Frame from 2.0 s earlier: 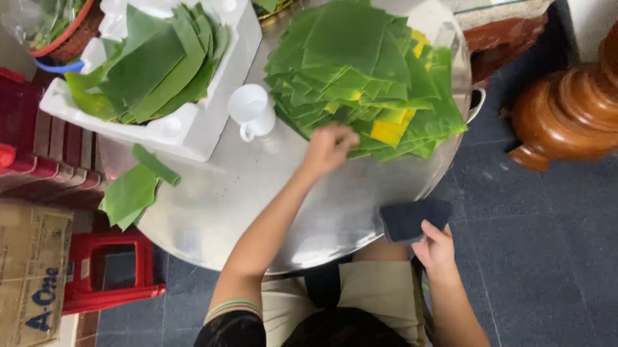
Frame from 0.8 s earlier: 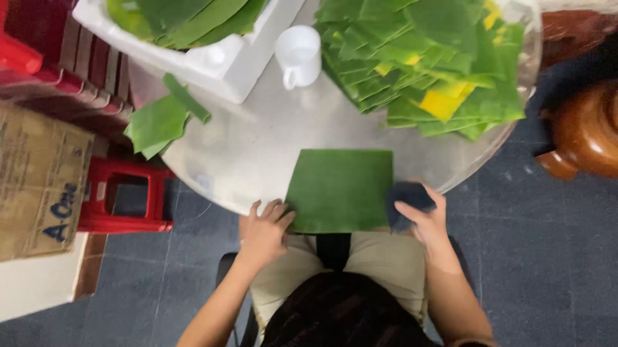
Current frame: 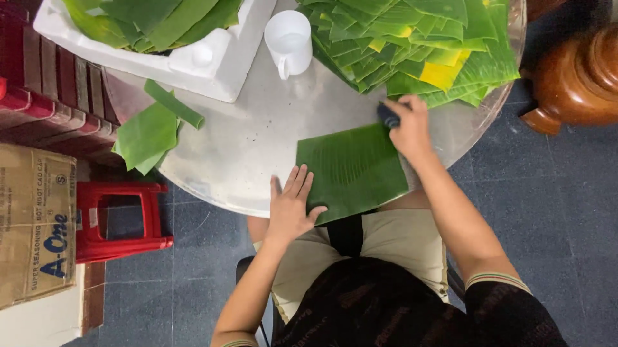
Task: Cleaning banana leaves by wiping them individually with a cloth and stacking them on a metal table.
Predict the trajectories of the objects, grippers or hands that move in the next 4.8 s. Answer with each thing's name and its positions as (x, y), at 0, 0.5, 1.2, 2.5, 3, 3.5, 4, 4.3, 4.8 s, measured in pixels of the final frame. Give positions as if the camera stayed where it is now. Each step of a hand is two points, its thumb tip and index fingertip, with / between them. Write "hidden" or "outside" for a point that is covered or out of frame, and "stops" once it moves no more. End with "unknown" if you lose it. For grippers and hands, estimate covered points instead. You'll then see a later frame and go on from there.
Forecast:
dark blue cloth: (388, 116) (278, 162) (259, 161) (321, 169) (427, 146) (347, 149) (270, 152) (271, 154) (332, 220)
squarish banana leaf piece: (352, 172) (307, 155) (312, 149) (311, 159) (308, 159) (307, 156) (312, 148) (308, 148) (304, 148)
left hand: (327, 208)/(312, 174) (298, 200)/(277, 176) (310, 199)/(288, 189) (308, 213)/(287, 195) (298, 202)/(302, 193) (257, 148)/(252, 140) (275, 167)/(260, 156) (269, 168)/(260, 157) (285, 172)/(259, 154)
right hand: (398, 125)/(384, 105) (293, 165)/(269, 149) (271, 165)/(257, 153) (332, 179)/(320, 161) (419, 142)/(427, 126) (351, 158)/(336, 136) (279, 156)/(263, 143) (284, 155)/(266, 150) (347, 212)/(319, 220)

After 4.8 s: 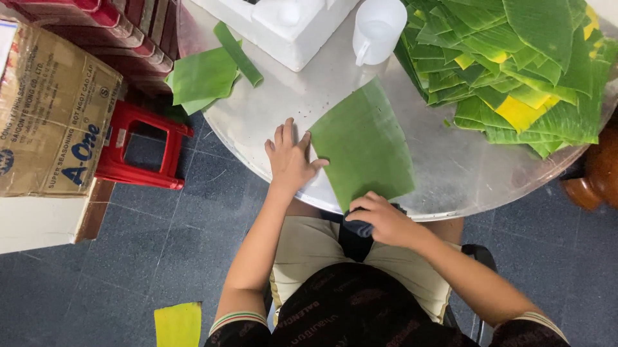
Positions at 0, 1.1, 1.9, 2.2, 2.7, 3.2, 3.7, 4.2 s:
dark blue cloth: (359, 225) (373, 85) (338, 149) (323, 172) (364, 161) (454, 165) (463, 171) (460, 172)
squarish banana leaf piece: (365, 147) (359, 157) (359, 154) (361, 147) (362, 144) (365, 146) (350, 110) outside
left hand: (330, 162)/(309, 136) (326, 168)/(306, 140) (322, 170)/(306, 140) (317, 168)/(306, 139) (322, 169)/(308, 139) (360, 214)/(362, 191) (304, 95)/(308, 94) outside
right hand: (377, 222)/(347, 220) (381, 98)/(375, 78) (347, 158)/(334, 136) (330, 167)/(325, 162) (360, 179)/(368, 159) (461, 173)/(462, 143) (470, 181)/(473, 152) (467, 180)/(471, 151)

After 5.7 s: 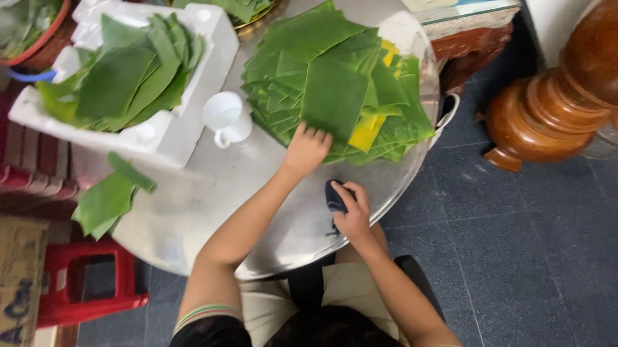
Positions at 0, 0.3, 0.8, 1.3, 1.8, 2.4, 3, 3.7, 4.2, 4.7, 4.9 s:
dark blue cloth: (335, 198) (320, 210) (224, 209) (228, 207) (228, 216) (298, 219) (325, 208) (241, 206) (265, 188) (353, 219) (383, 234)
tapered banana leaf piece: (333, 99) (267, 211) (264, 217) (271, 206) (273, 207) (252, 213) (264, 213) (266, 214) (257, 223) (273, 218) (272, 218)
left hand: (322, 143)/(325, 142) (289, 251)/(295, 239) (219, 224)/(212, 211) (218, 222)/(217, 211) (218, 221)/(221, 218) (233, 221)/(220, 211) (233, 221)/(220, 212) (216, 215)/(218, 214) (215, 216)/(217, 217) (223, 210)/(219, 208) (216, 215)/(219, 208)
right hand: (343, 205)/(334, 184) (325, 212)/(312, 192) (237, 211)/(217, 204) (244, 209)/(223, 202) (241, 217)/(222, 207) (304, 231)/(289, 209) (329, 223)/(318, 198) (244, 210)/(233, 211) (271, 191)/(256, 182) (361, 224)/(342, 203) (391, 234)/(376, 215)

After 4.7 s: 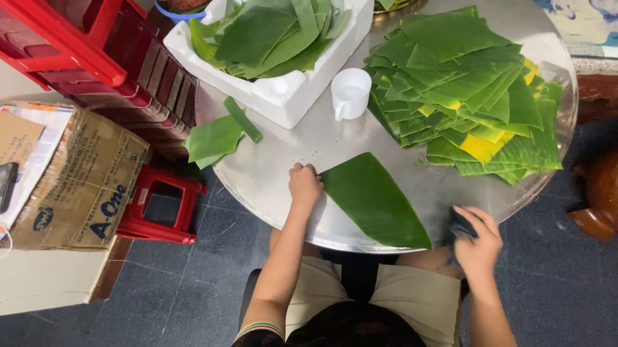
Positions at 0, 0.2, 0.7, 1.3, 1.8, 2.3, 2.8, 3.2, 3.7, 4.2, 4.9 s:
dark blue cloth: (461, 227) (489, 252) (510, 247) (344, 195) (345, 231) (331, 199) (385, 188) (373, 194) (324, 203) (327, 201) (371, 204)
tapered banana leaf piece: (374, 200) (374, 200) (416, 170) (392, 208) (388, 207) (388, 207) (371, 209) (371, 210) (383, 208) (383, 206) (370, 210)
left hand: (317, 179)/(313, 176) (310, 182)/(314, 176) (357, 168)/(376, 171) (313, 200)/(317, 199) (313, 203)/(320, 199) (312, 195)/(318, 189) (312, 193)/(319, 193) (312, 194)/(317, 190) (312, 193)/(315, 191) (321, 204)/(312, 189) (324, 205)/(313, 188)
right hand: (466, 235)/(456, 207) (497, 255)/(488, 231) (517, 250)/(514, 222) (355, 206)/(338, 187) (353, 231)/(335, 230) (334, 200)/(320, 192) (389, 185)/(381, 179) (383, 204)/(372, 183) (334, 211)/(319, 194) (338, 213)/(327, 190) (369, 196)/(381, 163)

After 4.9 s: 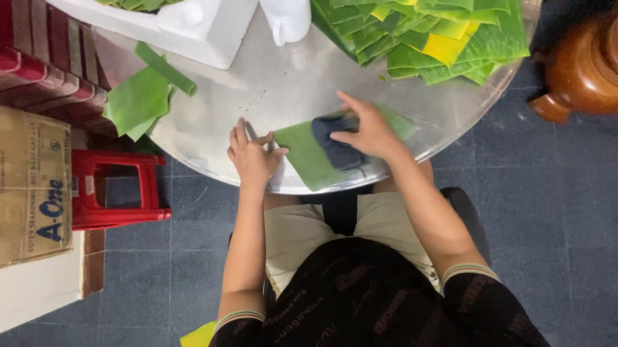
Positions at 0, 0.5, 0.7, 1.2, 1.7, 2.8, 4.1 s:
dark blue cloth: (337, 141) (320, 167) (332, 188) (355, 121) (293, 155) (407, 153) (394, 142)
tapered banana leaf piece: (338, 147) (345, 142) (343, 143) (334, 149) (346, 138) (339, 144) outside
left hand: (288, 153)/(272, 136) (287, 152)/(283, 137) (288, 153)/(284, 137) (285, 151)/(281, 136) (285, 151)/(281, 135) (282, 122)/(284, 123) outside
right hand: (334, 132)/(339, 90) (311, 175)/(299, 165) (327, 194)/(315, 187) (360, 130)/(354, 114) (298, 160)/(292, 153) (404, 154)/(396, 139) (390, 149)/(387, 135)

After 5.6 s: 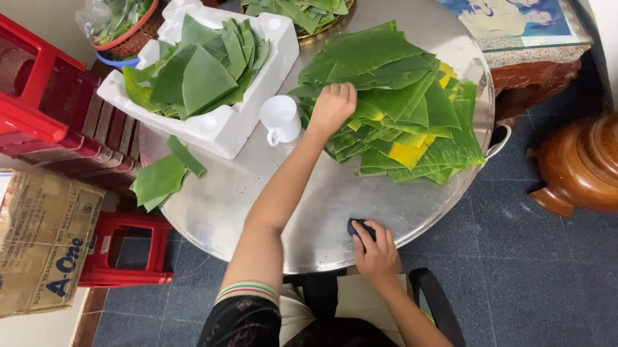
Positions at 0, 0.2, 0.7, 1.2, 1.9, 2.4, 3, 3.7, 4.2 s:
dark blue cloth: (359, 229) (361, 231) (315, 229) (300, 167) (340, 174) (374, 203) (355, 211) (252, 236) (249, 157)
glossy square banana leaf piece: (381, 77) (352, 128) (308, 228) (312, 230) (315, 229) (314, 235) (307, 182) (275, 206) (275, 210)
left hand: (343, 94)/(347, 88) (336, 153)/(339, 148) (261, 252)/(270, 238) (259, 252)/(268, 239) (289, 223)/(293, 211) (308, 196)/(309, 181) (266, 196)/(260, 189) (273, 259)/(221, 229) (279, 254)/(232, 233)
right hand: (357, 235)/(354, 223) (361, 237)/(358, 225) (311, 236)/(307, 224) (297, 180)/(293, 170) (337, 176)/(335, 163) (374, 202)/(371, 188) (354, 211)/(351, 195) (259, 253)/(258, 246) (249, 170)/(242, 165)

